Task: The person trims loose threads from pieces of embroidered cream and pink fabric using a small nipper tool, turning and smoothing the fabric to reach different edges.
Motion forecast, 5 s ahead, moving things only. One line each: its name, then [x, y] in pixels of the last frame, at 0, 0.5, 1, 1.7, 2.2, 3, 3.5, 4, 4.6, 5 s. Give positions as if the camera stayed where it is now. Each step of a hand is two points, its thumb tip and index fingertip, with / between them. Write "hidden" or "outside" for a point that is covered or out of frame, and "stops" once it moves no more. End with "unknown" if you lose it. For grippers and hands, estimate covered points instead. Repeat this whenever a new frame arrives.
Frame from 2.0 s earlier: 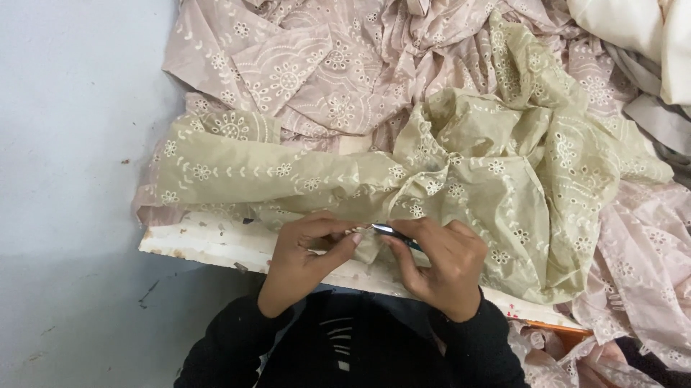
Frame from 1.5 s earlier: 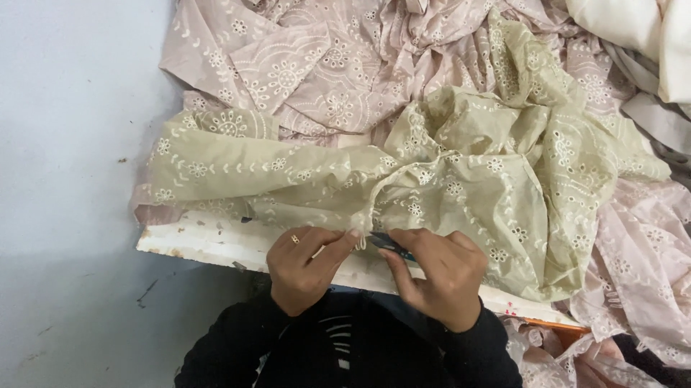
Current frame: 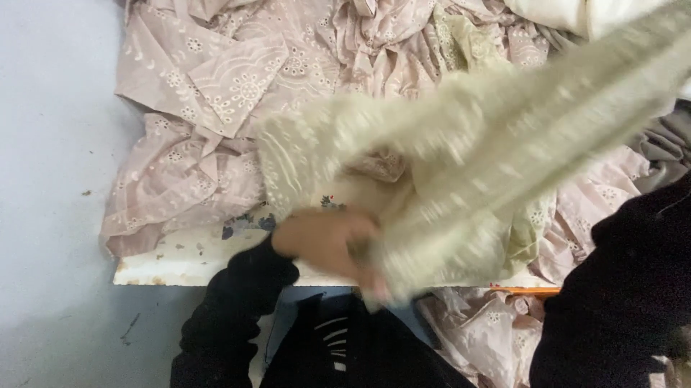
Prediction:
pale green-cream embroidered garment: [475, 172] [497, 231] [472, 178] [445, 187] [474, 172] [468, 171] [461, 173] [459, 174] [475, 166] [472, 170]
teal thread nipper: hidden hidden hidden [417, 135] [372, 180] [376, 213] [376, 215] [378, 201] [364, 114] [374, 138]
left hand: [394, 273]/[396, 233] [280, 291]/[249, 279] [278, 143]/[259, 101] [288, 188]/[271, 162] [343, 200]/[323, 183] [338, 207]/[339, 209] [347, 215]/[344, 212] [343, 210]/[339, 207] [361, 244]/[347, 225] [314, 201]/[300, 194]

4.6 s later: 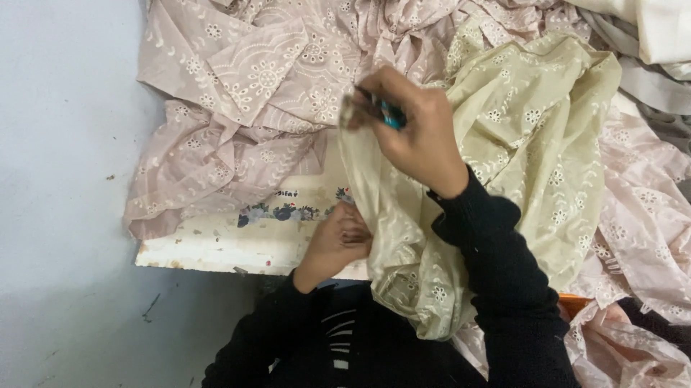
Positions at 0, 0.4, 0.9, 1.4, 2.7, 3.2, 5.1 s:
pale green-cream embroidered garment: [502, 167] [498, 171] [477, 171] [471, 168] [469, 167] [419, 199] [408, 193]
teal thread nipper: [384, 111] [394, 135] [490, 218] [496, 233] [389, 249] [467, 265] [502, 266]
left hand: [377, 242]/[363, 222] [331, 196]/[317, 189] [389, 239]/[392, 221] [353, 239]/[357, 200] [376, 258]/[370, 215] [72, 245]/[69, 264] unknown
right hand: [353, 107]/[353, 102] [366, 125]/[375, 83] [460, 218]/[487, 183] [460, 227]/[470, 201] [376, 248]/[382, 248] [436, 267]/[451, 255] [486, 266]/[485, 242]

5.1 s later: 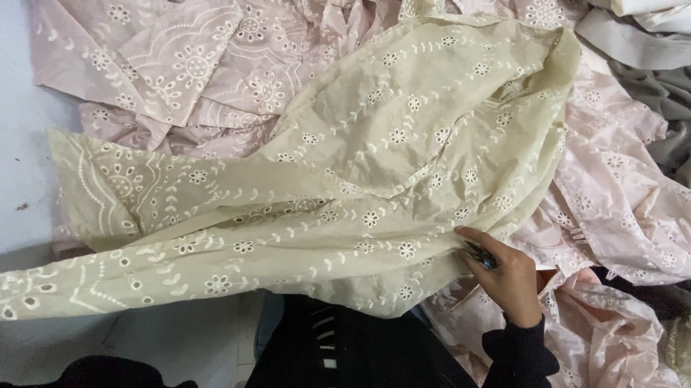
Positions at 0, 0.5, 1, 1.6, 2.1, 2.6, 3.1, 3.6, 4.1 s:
pale green-cream embroidered garment: [378, 183] [430, 203] [452, 35] [480, 108] [420, 52] [340, 90] [335, 84] [307, 119] [311, 136]
teal thread nipper: [479, 254] [564, 155] [690, 6] [508, 252] [654, 273] [415, 222] [372, 150] [384, 186] [397, 225]

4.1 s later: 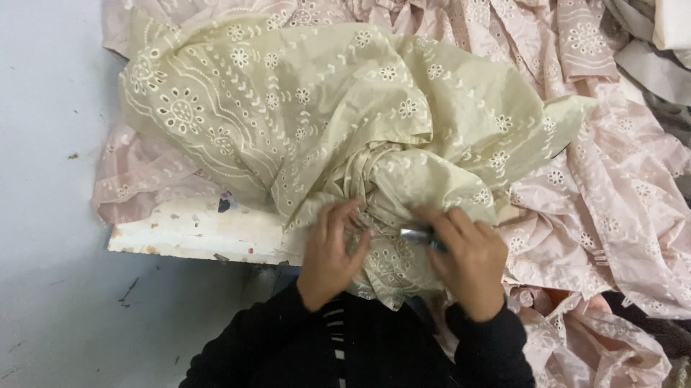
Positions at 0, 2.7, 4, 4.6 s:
pale green-cream embroidered garment: [351, 140] [467, 115] [452, 114] [448, 117]
teal thread nipper: [423, 236] hidden [410, 229] [398, 233]
left hand: [373, 233]/[362, 197] [290, 138]/[267, 112] [351, 225]/[370, 191] [355, 229]/[371, 192]
right hand: [424, 230]/[420, 208] [643, 149]/[675, 128] [382, 229]/[393, 228] [372, 231]/[381, 234]

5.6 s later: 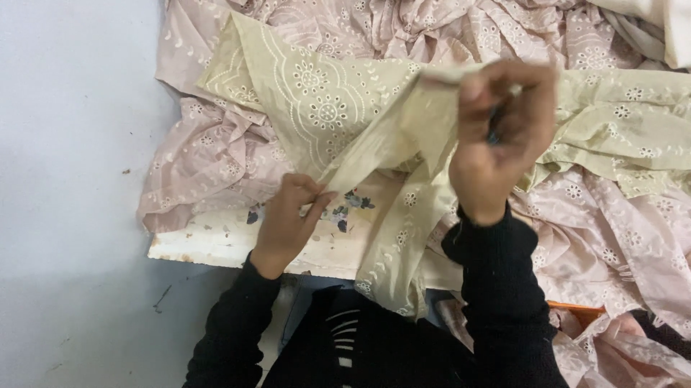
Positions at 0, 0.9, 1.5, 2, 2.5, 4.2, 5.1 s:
pale green-cream embroidered garment: [421, 129] [428, 136] [428, 137] [398, 195] [398, 171] [348, 132] [344, 172]
teal thread nipper: [494, 129] [366, 221] [364, 223] [576, 302] [487, 228] [539, 243] [425, 214]
left hand: [332, 196]/[322, 193] [356, 230]/[357, 198] [355, 236]/[354, 201] [106, 275]/[99, 274] [325, 208]/[313, 173] [184, 77]/[197, 46] [270, 160]/[257, 137]
right hand: [470, 77]/[477, 78] [372, 224]/[377, 216] [369, 223]/[373, 221] [579, 275]/[606, 273] [464, 214]/[476, 204] [497, 213]/[509, 213] [390, 207]/[390, 208]

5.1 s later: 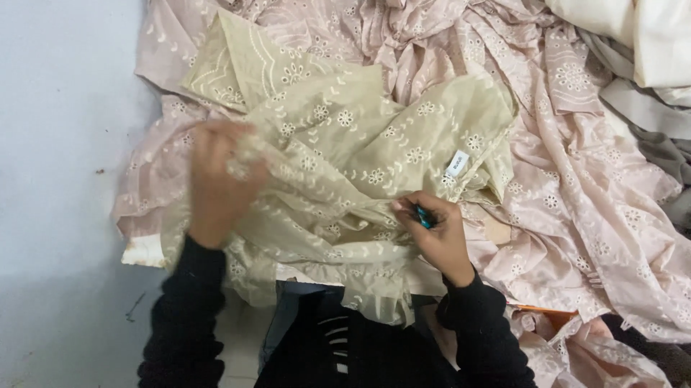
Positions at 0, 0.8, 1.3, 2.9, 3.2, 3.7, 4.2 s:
pale green-cream embroidered garment: [345, 172] [343, 172] [334, 166] [311, 183] [318, 176] [341, 186] [326, 189]
teal thread nipper: [422, 216] [383, 238] [364, 227] [465, 204] [432, 196] [490, 301] [444, 316]
left hand: [266, 158]/[255, 134] [340, 204]/[338, 206] [325, 199]/[321, 197] unknown
right hand: [388, 208]/[388, 210] [367, 242]/[387, 229] [353, 230]/[370, 219] [429, 198]/[448, 154] [410, 202]/[425, 161] [483, 295]/[466, 281] [420, 308]/[404, 293]

